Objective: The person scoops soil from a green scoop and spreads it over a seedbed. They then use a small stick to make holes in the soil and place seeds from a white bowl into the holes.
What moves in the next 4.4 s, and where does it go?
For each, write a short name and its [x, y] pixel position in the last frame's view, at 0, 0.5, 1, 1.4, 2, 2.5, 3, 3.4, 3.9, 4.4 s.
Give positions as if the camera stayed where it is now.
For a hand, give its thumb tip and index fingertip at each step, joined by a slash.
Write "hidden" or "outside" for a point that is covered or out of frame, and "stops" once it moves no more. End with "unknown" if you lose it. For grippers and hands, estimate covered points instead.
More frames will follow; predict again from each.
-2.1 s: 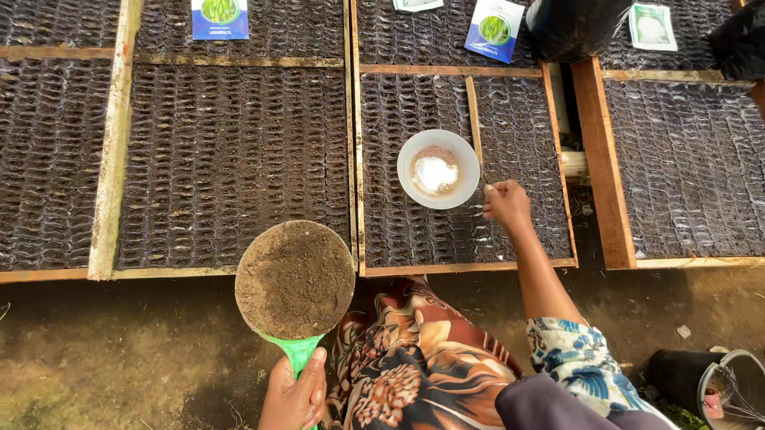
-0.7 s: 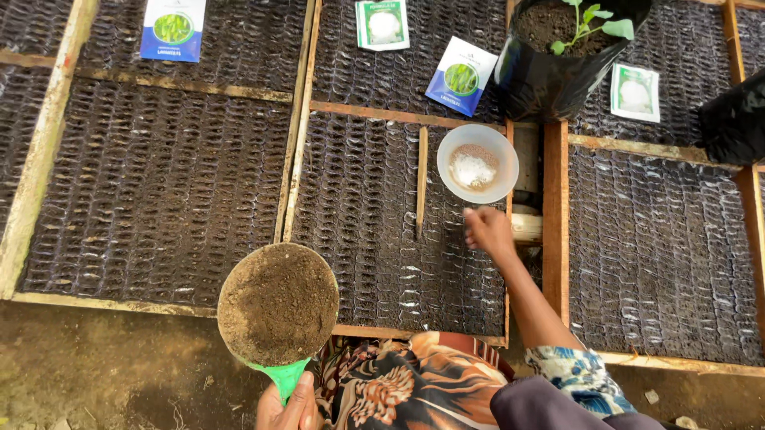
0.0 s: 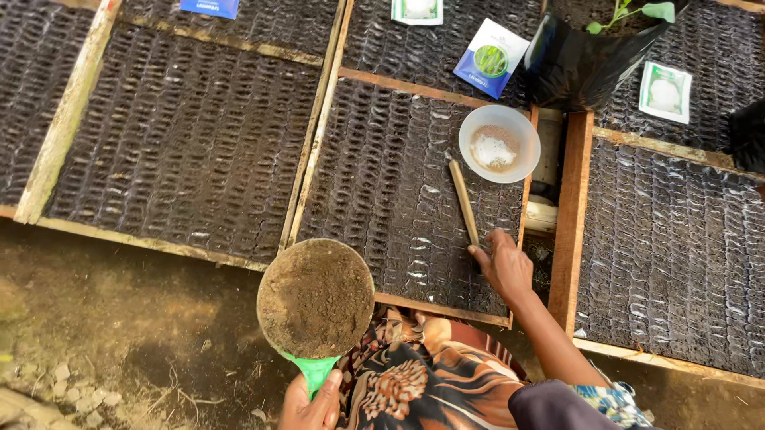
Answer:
green scoop of soil: [316, 301] [339, 369] [315, 359] [311, 359] [311, 336] [315, 327] [307, 331] [314, 337] [316, 327] [317, 330]
left hand: [335, 370]/[344, 369] outside [342, 416]/outside [340, 414]/[342, 422] [342, 388]/[347, 387] [349, 380]/[356, 379] [346, 384]/[353, 385] [357, 391]/[365, 410] [359, 384]/[363, 377] [357, 386]/[366, 383]
right hand: [471, 249]/[490, 246] [267, 420]/[254, 378] [301, 358]/[288, 356] [336, 190]/[323, 183] [293, 324]/[289, 325] [320, 256]/[290, 269] [317, 241]/[312, 246] [373, 68]/[363, 61] [297, 356]/[297, 336] [353, 150]/[348, 150]

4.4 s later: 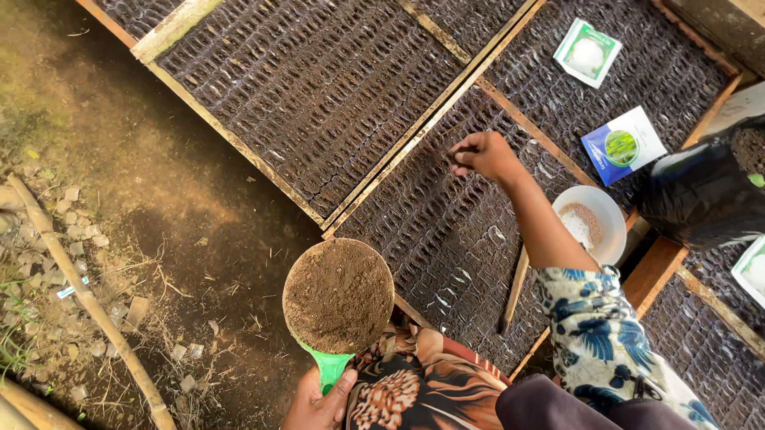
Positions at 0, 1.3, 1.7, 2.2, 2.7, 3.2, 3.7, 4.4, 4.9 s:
green scoop of soil: [338, 299] [342, 301] [327, 316] [313, 339] [326, 336] [326, 329] [338, 321] [330, 328] [328, 337]
left hand: [351, 369]/[357, 370] [353, 371]/[358, 361] [334, 387]/[336, 381] [316, 414]/[319, 405] [328, 408]/[333, 398] [327, 404]/[332, 386] [338, 396]/[347, 382] [332, 402]/[339, 380] [325, 410]/[331, 394]
right hand: [458, 159]/[453, 156] [336, 302]/[328, 286] [356, 277]/[344, 283] [402, 242]/[386, 224] [308, 366]/[312, 340] [513, 127]/[506, 112] [318, 360]/[323, 329] [414, 258]/[389, 259] [351, 318]/[349, 322]

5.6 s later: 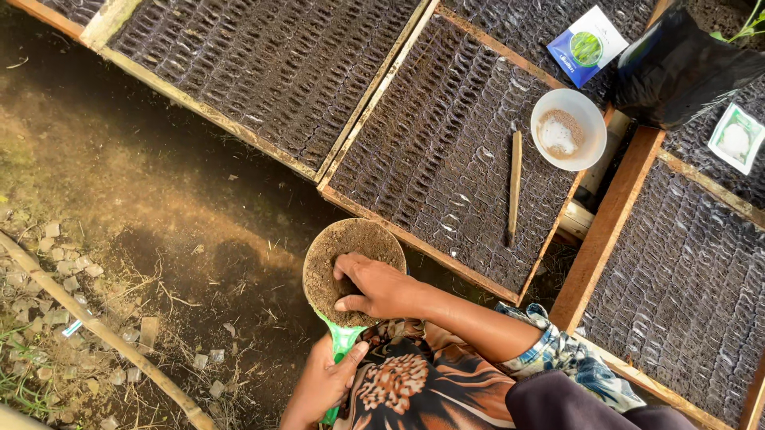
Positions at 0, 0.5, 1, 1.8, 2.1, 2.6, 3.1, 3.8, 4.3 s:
green scoop of soil: [354, 276] [356, 269] [363, 264] [341, 274] [343, 277] [351, 276] [349, 287] [359, 286] [363, 259]
left hand: [364, 343]/[365, 338] [369, 336]/[371, 321] [372, 334]/[373, 331] [360, 337]/[359, 322] [360, 343]/[358, 326] [362, 342]/[364, 333] stops
right hand: [337, 307]/[341, 283] [489, 70]/[479, 56] [352, 300]/[350, 269] [503, 36]/[496, 25] [509, 27]/[506, 13] [347, 299]/[342, 279] [442, 181]/[432, 175] [458, 176]/[449, 155] [359, 271]/[361, 267]

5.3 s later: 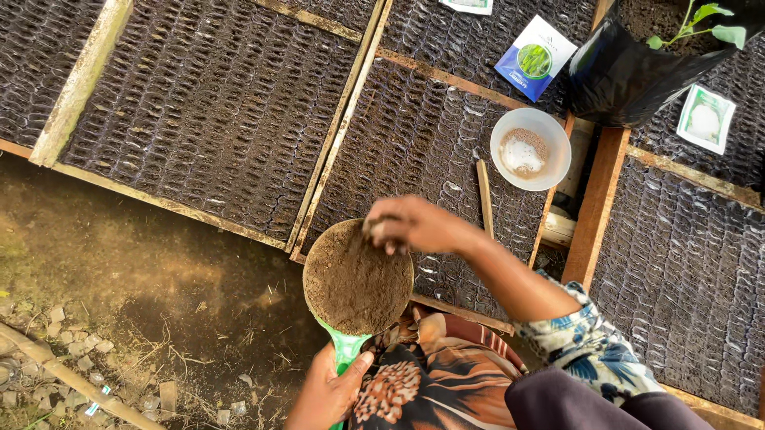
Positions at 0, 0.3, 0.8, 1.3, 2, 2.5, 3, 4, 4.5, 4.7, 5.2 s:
green scoop of soil: [357, 279] [355, 281] [361, 268] [356, 280] [355, 268] [387, 211] [432, 76] [385, 65] [381, 65] [370, 58] [370, 56]
left hand: [370, 352]/[373, 330] [370, 345]/[372, 321] [377, 324]/[376, 299] [375, 329]/[378, 312] [380, 327]/[383, 316] [384, 263]/[379, 261] [380, 83]/[377, 90] [348, 50]/[342, 57] [339, 46]/[327, 35] [327, 35]/[315, 18] [324, 37]/[310, 19]
right hand: [378, 230]/[374, 239] [468, 83]/[458, 70] [360, 286]/[355, 269] [464, 74]/[456, 61] [424, 218]/[405, 214] [465, 186]/[456, 165] [500, 41]/[501, 27] [428, 2]/outside [427, 13]/[429, 4] [416, 9]/outside [420, 16]/[422, 6]

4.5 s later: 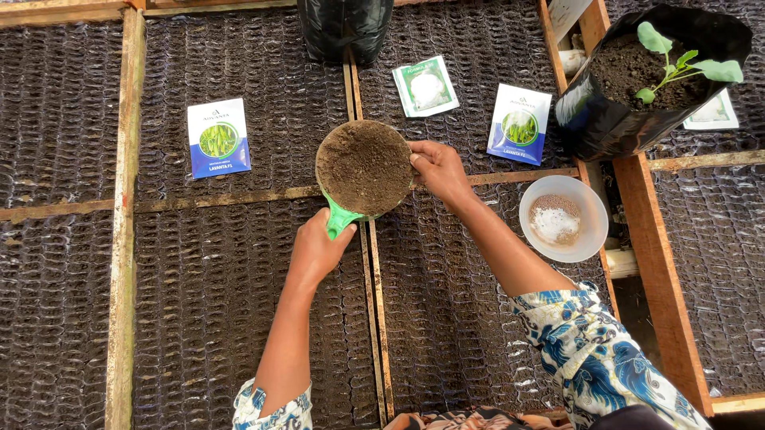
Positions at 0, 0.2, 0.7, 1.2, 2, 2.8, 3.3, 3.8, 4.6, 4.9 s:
green scoop of soil: [363, 171] [352, 170] [353, 170] [350, 169] [339, 170] [349, 185] stops
white plastic seed bowl: [563, 219] [563, 219] [563, 219] [563, 219] [554, 216] [465, 319] [428, 348] [405, 399] [400, 409] [372, 411]
small wooden stick: [551, 284] [551, 284] [551, 284] [551, 284] [551, 284] [551, 284] [559, 305] [588, 324] outside outside
left hand: [347, 226]/[326, 214] [331, 222]/[309, 204] [331, 229]/[309, 215] [335, 230]/[310, 211] [330, 223]/[311, 213] [443, 341]/[421, 314] [410, 372]/[392, 354] outside outside outside
right hand: [413, 158]/[408, 145] [404, 165]/[399, 150] [412, 171]/[407, 156] [429, 179]/[421, 167] [596, 243]/[597, 248] [509, 317]/[513, 325] [538, 302]/[562, 293] [582, 322]/[571, 323] [572, 421]/[568, 414] outside

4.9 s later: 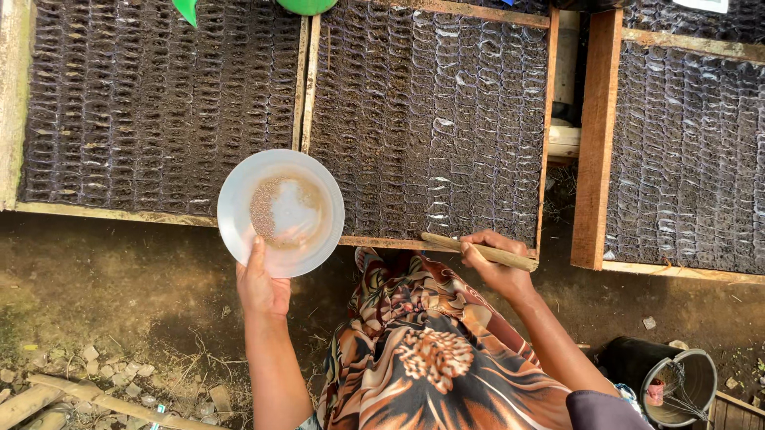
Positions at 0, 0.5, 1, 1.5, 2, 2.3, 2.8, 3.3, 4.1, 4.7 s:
white plastic seed bowl: [281, 213] [293, 213] [293, 207] [292, 204] [285, 206] [281, 209] [288, 207] [304, 198] [296, 193] [296, 189]
small wooden stick: [479, 251] [478, 238] [476, 230] [479, 217] [473, 209] [484, 208] [484, 190] [483, 179] [497, 157] [497, 145]
left hand: [255, 239]/[254, 232] [268, 236]/[267, 230] [268, 231]/[267, 222] [266, 228]/[266, 220] [260, 230]/[259, 223] [257, 234]/[256, 228] [263, 231]/[262, 226] [276, 221]/[273, 219] [272, 217]/[269, 214] [272, 214]/[269, 211]
right hand: [464, 248]/[462, 243] [470, 233]/[467, 233] [467, 225]/[463, 225] [472, 209]/[468, 214] [466, 200]/[463, 204] [476, 197]/[472, 201] [474, 184]/[471, 188] [471, 173]/[470, 178] [485, 153]/[483, 159] [484, 142]/[483, 149]

